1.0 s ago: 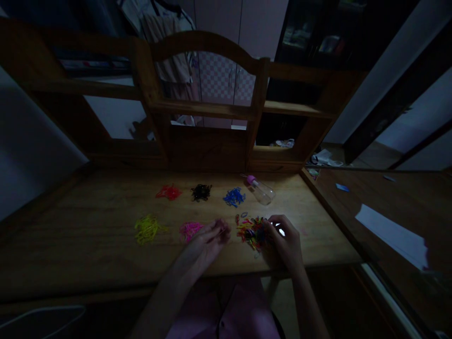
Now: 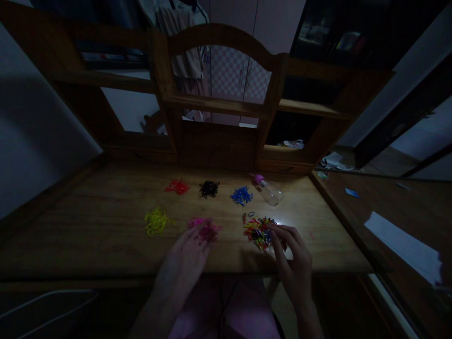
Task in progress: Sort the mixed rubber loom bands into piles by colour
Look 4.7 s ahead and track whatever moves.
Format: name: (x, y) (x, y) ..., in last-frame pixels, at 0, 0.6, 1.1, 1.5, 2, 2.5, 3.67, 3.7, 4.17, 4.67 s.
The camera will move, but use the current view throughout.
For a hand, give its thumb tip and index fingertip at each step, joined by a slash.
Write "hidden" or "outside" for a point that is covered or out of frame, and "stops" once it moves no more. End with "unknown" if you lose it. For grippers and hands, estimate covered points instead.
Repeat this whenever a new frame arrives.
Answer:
small bunch of black loom bands: hidden hidden hidden hidden hidden hidden (255, 227) (254, 228) (229, 215) (208, 183)
right hand: (275, 238)/(269, 229) (293, 237)/(289, 232) (294, 234)/(290, 230) (296, 234)/(292, 231) (299, 234)/(294, 231) (298, 234)/(294, 230) (267, 239)/(264, 231) (266, 239)/(263, 230) (278, 239)/(278, 228) (301, 235)/(303, 229)

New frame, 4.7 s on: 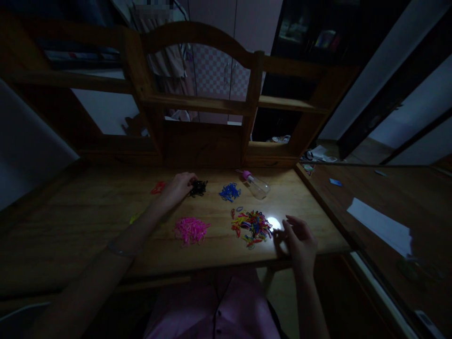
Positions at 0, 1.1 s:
left hand: (192, 186)/(200, 182) (231, 220)/(244, 217)

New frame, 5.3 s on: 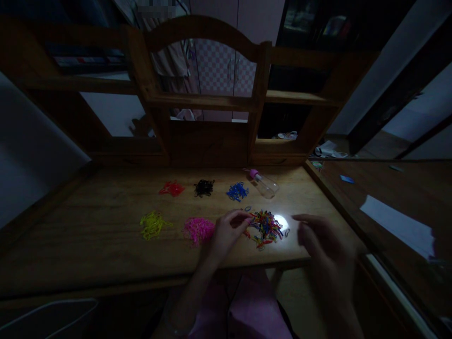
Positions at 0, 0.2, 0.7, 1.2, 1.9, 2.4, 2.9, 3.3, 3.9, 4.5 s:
pink loom band: (251, 218) (250, 219) (242, 226) (237, 227) (207, 225) hidden hidden hidden hidden hidden
black loom band: hidden hidden hidden (242, 224) (254, 219) (242, 212) (210, 184) hidden hidden hidden
left hand: (250, 220)/(252, 218) (250, 219)/(251, 218) (243, 225)/(241, 222) (237, 228)/(236, 223) (205, 227)/(210, 224) (189, 229)/(202, 219) (196, 243)/(203, 237) (233, 249)/(242, 246) (251, 252)/(244, 271) (252, 253)/(247, 272)
right hand: (299, 229)/(297, 221) (255, 230)/(255, 224) (246, 232)/(243, 229) (246, 231)/(244, 221) (257, 221)/(257, 221) (246, 213)/(244, 215) (214, 186)/(208, 181) (272, 209)/(268, 205) (275, 234)/(264, 229) (267, 231)/(262, 231)

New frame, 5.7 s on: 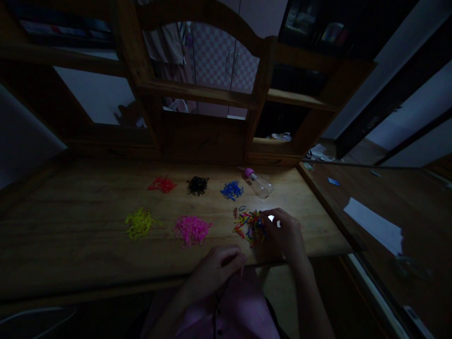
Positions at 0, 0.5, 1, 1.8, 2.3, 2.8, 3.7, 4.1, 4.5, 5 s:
small bunch of black loom bands: hidden (245, 213) (239, 215) (229, 238) (227, 240) (221, 226) (204, 181) hidden hidden hidden
left hand: (246, 255)/(242, 274) (246, 254)/(245, 271) (247, 254)/(246, 271) (236, 260)/(247, 254) (228, 246)/(234, 252) (219, 228)/(221, 219) (201, 182)/(208, 179) (232, 209)/(240, 206) (236, 214)/(236, 213) (243, 212)/(248, 211)
right hand: (265, 216)/(261, 216) (248, 214)/(244, 214) (242, 214)/(242, 214) (234, 240)/(229, 240) (237, 238)/(233, 237) (282, 212)/(279, 214) (289, 214)/(283, 216) stops

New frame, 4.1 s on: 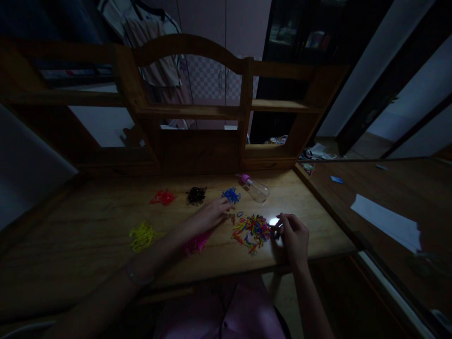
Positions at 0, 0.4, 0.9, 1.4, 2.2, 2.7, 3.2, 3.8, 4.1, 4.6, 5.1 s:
small bunch of black loom bands: hidden hidden hidden hidden hidden hidden hidden (249, 259) (253, 253) (248, 252) (252, 240)
left hand: (229, 216)/(237, 212) (234, 220)/(233, 219) (239, 218)/(244, 216) (198, 192)/(200, 193) (256, 217)/(260, 218) (255, 220)/(253, 222) (250, 221)/(258, 226) (247, 258)/(247, 261) (250, 252)/(250, 256) (247, 250)/(246, 256) (244, 240)/(246, 240)
right hand: (283, 215)/(278, 219) (282, 215)/(278, 219) (281, 216)/(278, 220) (281, 215)/(277, 220) (281, 215)/(277, 219) (281, 216)/(277, 219) (278, 216)/(276, 219) (273, 225)/(272, 227) (281, 221)/(280, 222) (287, 237)/(282, 237) (265, 241)/(259, 240)

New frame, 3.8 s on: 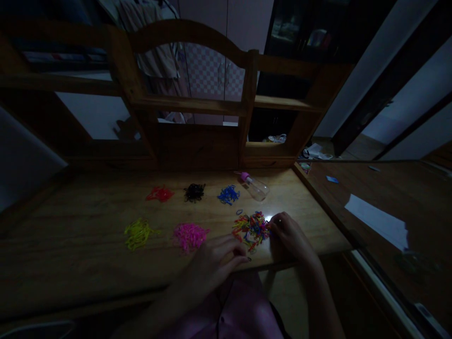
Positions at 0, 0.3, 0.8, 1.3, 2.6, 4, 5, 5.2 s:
small bunch of black loom bands: (249, 258) (253, 252) (248, 250) (252, 239) (205, 208) hidden hidden hidden
left hand: (248, 257)/(247, 260) (250, 250)/(249, 254) (247, 249)/(246, 254) (244, 239)/(246, 238) (202, 208)/(205, 204) (238, 212)/(238, 215) (258, 222)/(257, 221) (260, 235)/(260, 235)
right hand: (272, 224)/(271, 225) (281, 219)/(280, 221) (286, 235)/(281, 235) (266, 240)/(259, 239) (277, 225)/(275, 223) (283, 220)/(278, 219) stops

